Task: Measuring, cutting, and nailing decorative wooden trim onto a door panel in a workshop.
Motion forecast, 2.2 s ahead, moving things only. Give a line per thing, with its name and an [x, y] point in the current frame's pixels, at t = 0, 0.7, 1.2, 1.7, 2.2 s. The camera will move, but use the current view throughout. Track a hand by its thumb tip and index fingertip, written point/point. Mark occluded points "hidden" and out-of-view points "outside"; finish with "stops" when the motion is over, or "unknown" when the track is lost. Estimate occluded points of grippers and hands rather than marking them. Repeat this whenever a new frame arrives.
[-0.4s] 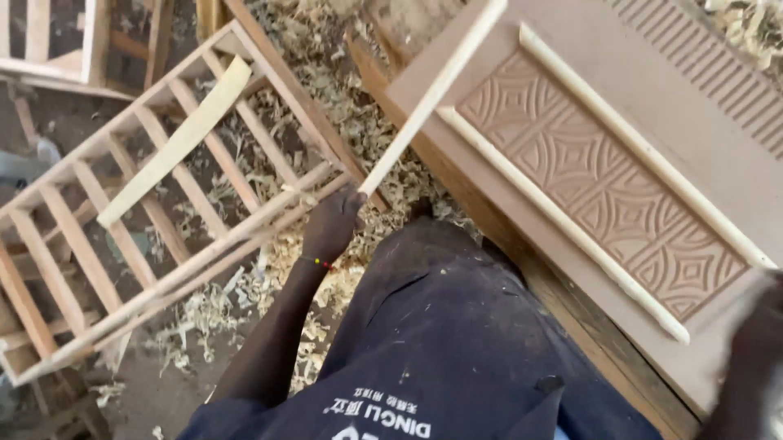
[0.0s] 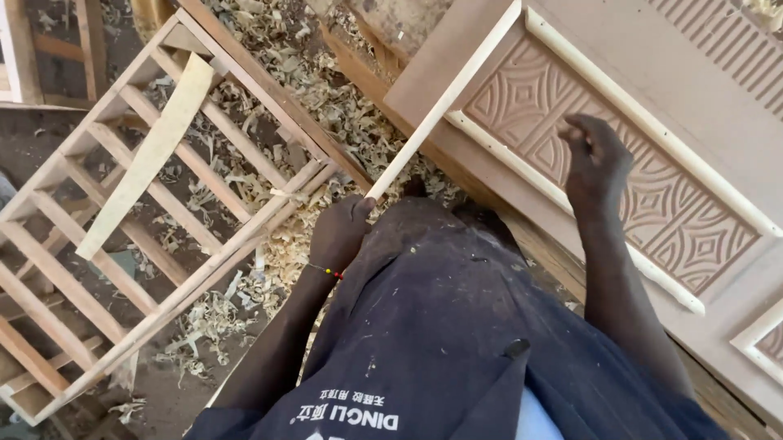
long pale wooden trim strip: [406, 154] [417, 151] [443, 120] [442, 110] [448, 112]
short red pencil: [587, 142] [487, 63] [496, 64] stops
left hand: [372, 197]/[371, 211] [377, 207]/[376, 227] [440, 132]/[437, 121] [434, 117]/[439, 110] [441, 122]/[442, 114]
right hand: [572, 127]/[567, 116] [475, 81]/[471, 64] [500, 86]/[478, 66] [495, 83]/[477, 61] [494, 80]/[480, 63]

